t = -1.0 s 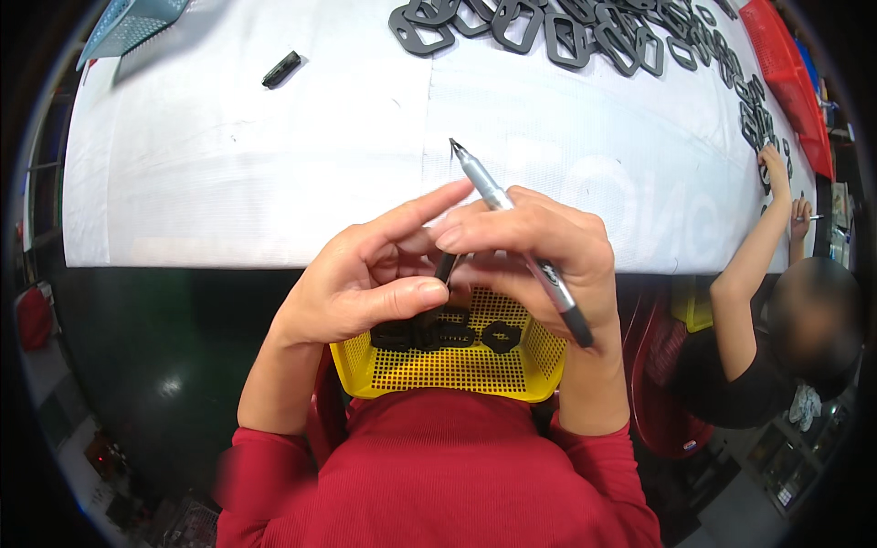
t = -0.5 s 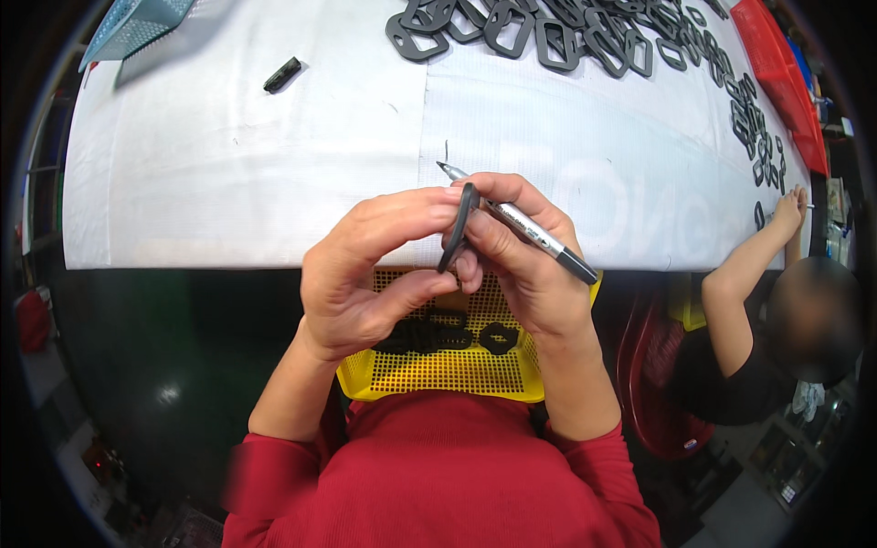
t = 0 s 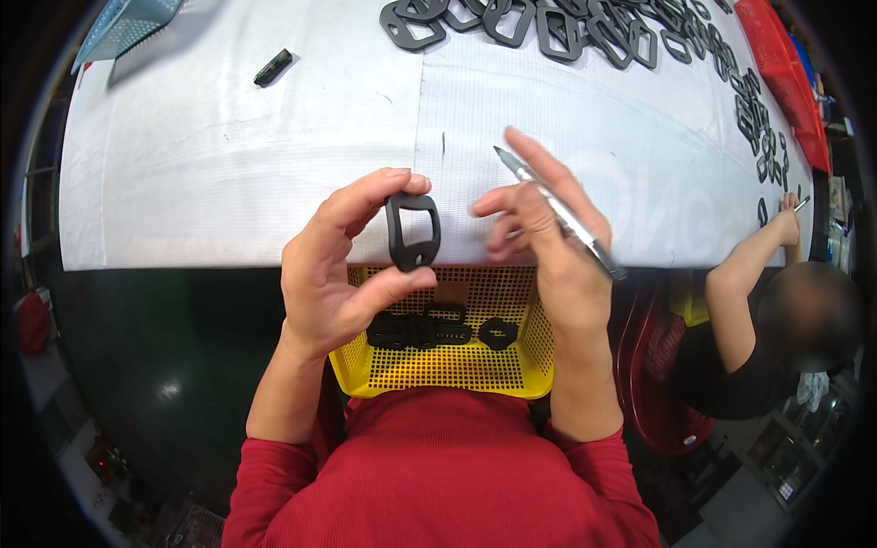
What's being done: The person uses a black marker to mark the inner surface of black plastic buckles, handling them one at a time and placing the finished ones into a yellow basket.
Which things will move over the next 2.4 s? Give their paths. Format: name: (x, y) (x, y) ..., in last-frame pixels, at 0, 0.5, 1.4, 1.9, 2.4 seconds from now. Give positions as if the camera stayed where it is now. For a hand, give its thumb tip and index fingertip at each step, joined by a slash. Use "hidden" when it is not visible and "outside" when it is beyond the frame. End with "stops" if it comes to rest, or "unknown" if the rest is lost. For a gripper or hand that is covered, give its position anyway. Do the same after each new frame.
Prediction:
black plastic buckle: (412, 230) (418, 228) (419, 230) (458, 221) (427, 229)
black marker with silver barrel: (559, 212) (534, 214) (531, 214) (568, 225) (549, 224)
left hand: (437, 286)/(410, 183) (435, 270)/(399, 187) (436, 270)/(404, 191) (468, 267)/(441, 159) (443, 268)/(423, 184)
right hand: (513, 187)/(492, 158) (477, 184)/(504, 216) (478, 186)/(498, 213) (504, 209)/(516, 189) (498, 197)/(507, 209)

